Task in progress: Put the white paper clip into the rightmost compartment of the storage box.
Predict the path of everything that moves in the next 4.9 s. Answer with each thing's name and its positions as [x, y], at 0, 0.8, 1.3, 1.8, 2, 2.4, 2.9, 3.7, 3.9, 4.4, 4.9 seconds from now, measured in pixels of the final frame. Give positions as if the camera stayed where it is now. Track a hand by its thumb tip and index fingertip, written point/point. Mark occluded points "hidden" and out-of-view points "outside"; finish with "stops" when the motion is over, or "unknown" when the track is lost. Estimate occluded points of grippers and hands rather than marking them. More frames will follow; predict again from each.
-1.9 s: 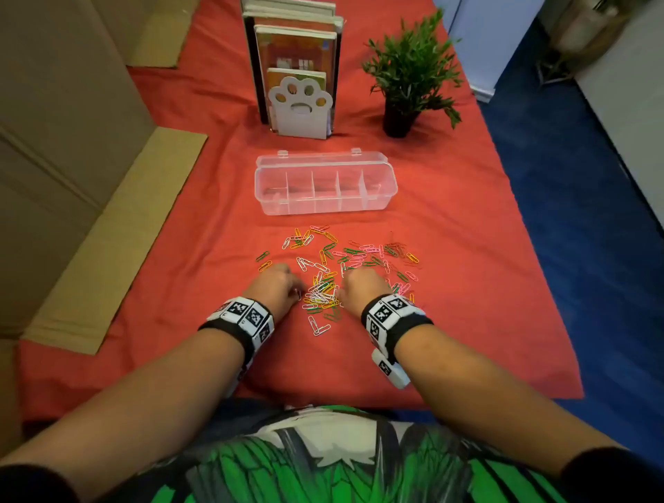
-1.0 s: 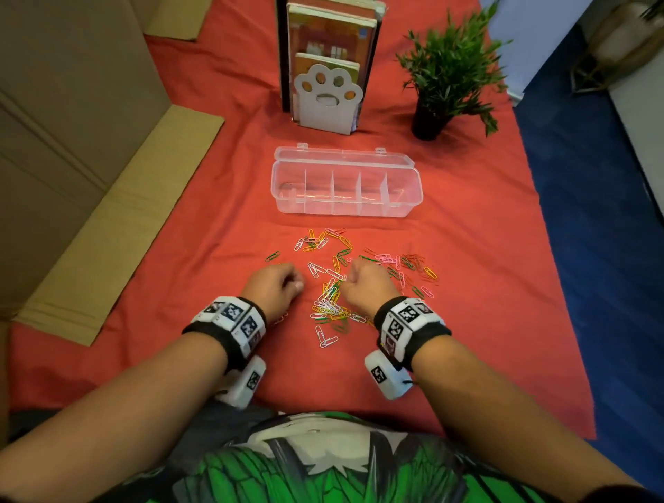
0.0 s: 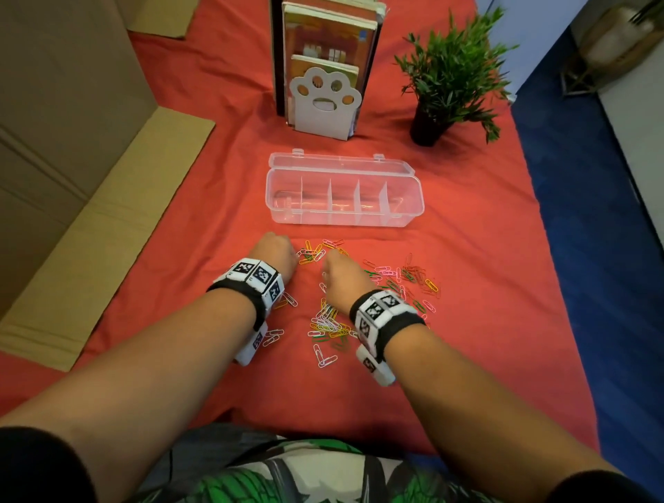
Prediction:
bunch of white paper clips: hidden [281, 279] [291, 282] [289, 301] [288, 309] [286, 325] [291, 304] [299, 297] [301, 295] [299, 291] [297, 288]
bunch of white paper clips: hidden hidden hidden hidden hidden hidden [388, 301] [373, 290] [384, 292] hidden hidden
left hand: [292, 250]/[287, 255] [293, 283]/[295, 285] [290, 286]/[292, 288] [285, 302]/[282, 314] [282, 338]/[272, 327] [294, 320]/[285, 327] [302, 296]/[311, 292] [304, 303]/[303, 310] [307, 288]/[318, 291] [322, 307]/[317, 306] [302, 293]/[302, 293]
right hand: [332, 276]/[325, 268] [315, 260]/[324, 248] [324, 269]/[324, 259] [340, 278]/[337, 284] [330, 288]/[335, 274] [339, 274]/[335, 279] [383, 286]/[381, 287] [373, 293]/[368, 285] [379, 277]/[373, 277] [376, 286]/[375, 288] [354, 290]/[356, 279]

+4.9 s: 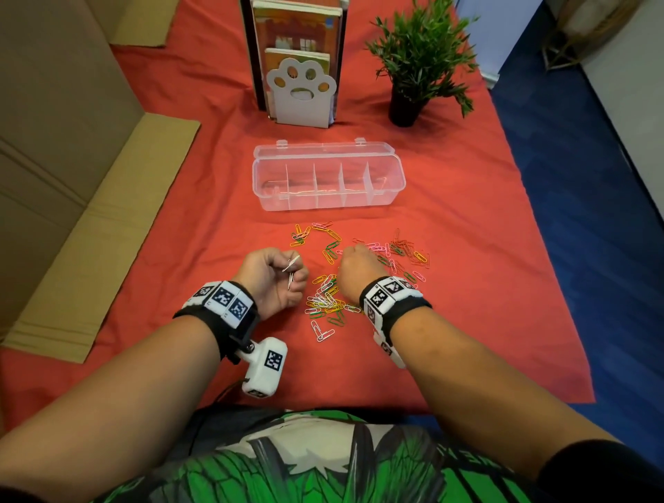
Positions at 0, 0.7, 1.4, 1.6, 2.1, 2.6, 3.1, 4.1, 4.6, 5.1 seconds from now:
clear plastic storage box: [328, 176] [327, 175] [312, 194] stops
bunch of white paper clips: [292, 270] [304, 221] [367, 209] stops
left hand: [292, 267]/[292, 267] [313, 199]/[323, 200] [381, 167]/[382, 171] [362, 167]/[368, 164] [315, 296]/[318, 293] [306, 299]/[304, 299] [286, 284]/[294, 278] [288, 275]/[299, 269] [303, 271]/[303, 266] [307, 281]/[306, 283]
right hand: [345, 266]/[346, 256] [398, 194]/[390, 180] [409, 208]/[402, 200] [394, 188]/[381, 181] [359, 279]/[350, 282] [361, 289]/[358, 287] [329, 296]/[338, 288] [352, 280]/[336, 279] [352, 271]/[351, 271] [354, 270]/[343, 270]

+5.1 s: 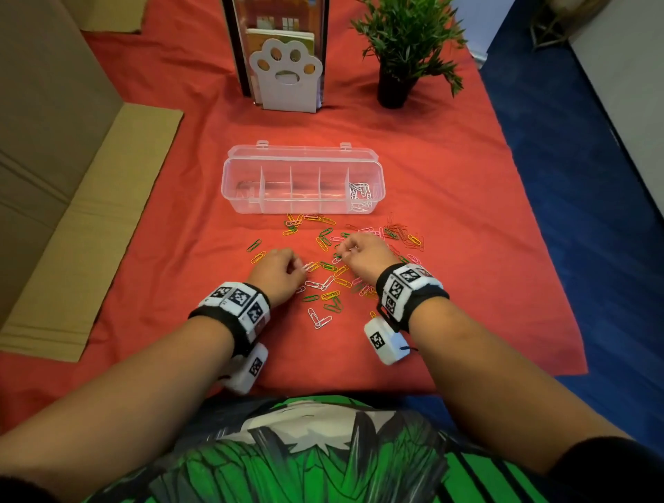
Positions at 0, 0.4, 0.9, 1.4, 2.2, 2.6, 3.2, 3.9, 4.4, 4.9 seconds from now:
bunch of white paper clips: hidden [283, 274] [286, 273] [288, 271] [289, 276] [289, 278] [317, 300] [317, 277] [317, 259] [366, 184]
bunch of white paper clips: hidden hidden hidden hidden [352, 277] hidden hidden [394, 274] [394, 252] [403, 188]
left hand: [301, 269]/[300, 271] [285, 265]/[296, 259] [299, 290]/[295, 281] [289, 266]/[293, 267] [315, 272]/[308, 279] [299, 264]/[309, 263] [316, 300]/[308, 307] [332, 320]/[320, 313] [325, 243]/[339, 243] [363, 161]/[360, 159]
right hand: [348, 255]/[337, 256] [342, 254]/[332, 247] [358, 249]/[353, 247] [344, 257]/[344, 249] [342, 266]/[338, 259] [328, 290]/[326, 275] [345, 275]/[339, 266] [387, 262]/[379, 254] [390, 245]/[379, 235] [405, 194]/[395, 182]

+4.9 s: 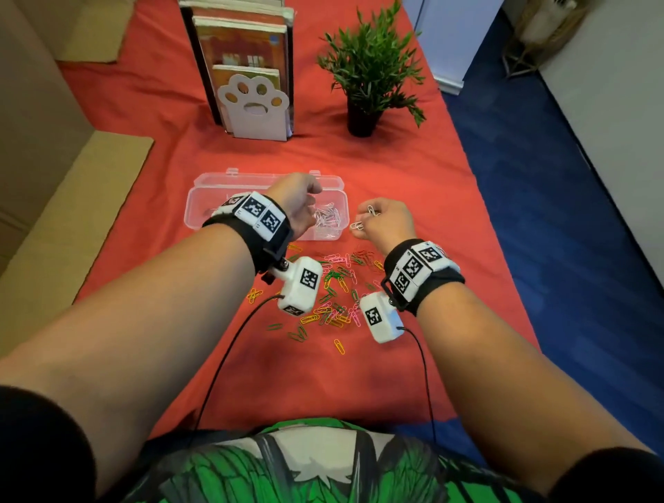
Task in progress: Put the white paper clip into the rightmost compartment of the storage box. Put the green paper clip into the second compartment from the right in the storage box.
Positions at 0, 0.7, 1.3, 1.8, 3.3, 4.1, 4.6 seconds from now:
left hand: [322, 193]/[318, 191] [293, 327]/[296, 319] [293, 322]/[296, 317] [275, 312]/[270, 320] [297, 318]/[292, 321] [291, 298]/[295, 290] [289, 299]/[293, 293]
right hand: [365, 223]/[355, 212] [339, 294]/[328, 295] [329, 311]/[325, 304] [330, 300]/[320, 299] [329, 287]/[325, 290] [347, 286]/[338, 288] [326, 295]/[328, 284]

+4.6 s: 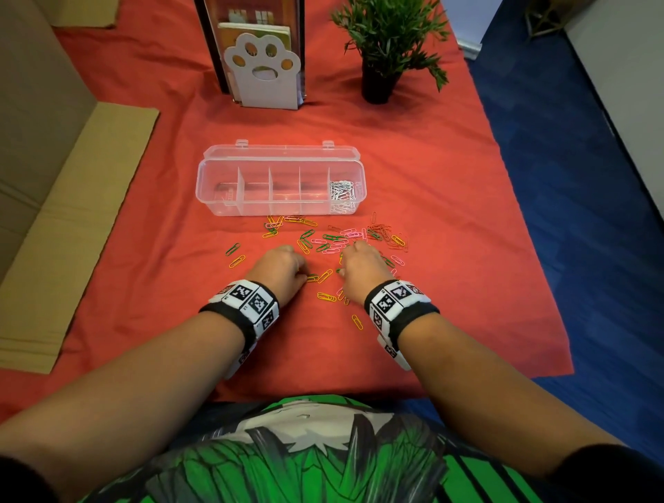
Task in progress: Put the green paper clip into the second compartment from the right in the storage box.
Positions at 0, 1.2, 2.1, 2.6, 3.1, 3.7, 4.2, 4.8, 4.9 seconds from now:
bunch of green paper clips: hidden hidden [282, 246] hidden hidden hidden [295, 190] [312, 190] [312, 190]
bunch of green paper clips: hidden hidden [349, 250] [369, 242] [357, 243] [342, 244] [363, 223] hidden hidden
left hand: [306, 274]/[309, 268] [233, 241]/[227, 237] [283, 237]/[289, 232] [299, 254]/[297, 252] [311, 240]/[313, 223] [300, 229]/[303, 236] [295, 173]/[303, 175] [256, 217]/[268, 211] [255, 231]/[267, 222]
right hand: [343, 271]/[345, 260] [340, 266]/[335, 276] [358, 255]/[355, 244] [365, 232]/[366, 230] [339, 250]/[336, 254] [340, 236]/[339, 236] [359, 218]/[338, 206] [319, 173]/[301, 164] [321, 182]/[301, 160]

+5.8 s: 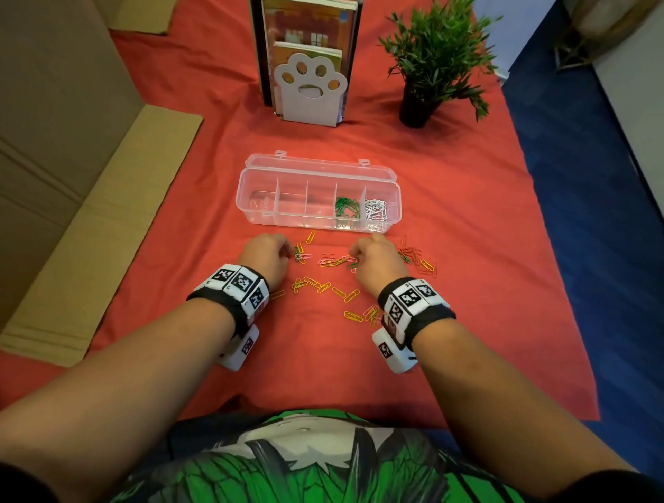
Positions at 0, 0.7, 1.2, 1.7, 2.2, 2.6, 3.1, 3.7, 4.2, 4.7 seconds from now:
left hand: [281, 256]/[293, 250] [287, 254]/[288, 252] [303, 256]/[313, 253] [356, 263]/[358, 257] [339, 267]/[340, 266] [351, 256]/[366, 246] [364, 251]/[363, 248] [356, 252]/[361, 252] [375, 245]/[373, 247] [354, 264]/[360, 260]
right hand: [367, 264]/[351, 256] [389, 282]/[381, 272] [397, 267]/[386, 265] [406, 268]/[403, 270] [394, 268]/[389, 269] [428, 257]/[430, 244] [414, 254]/[408, 256] [428, 254]/[413, 256] [403, 265]/[403, 262] [398, 274]/[402, 267]

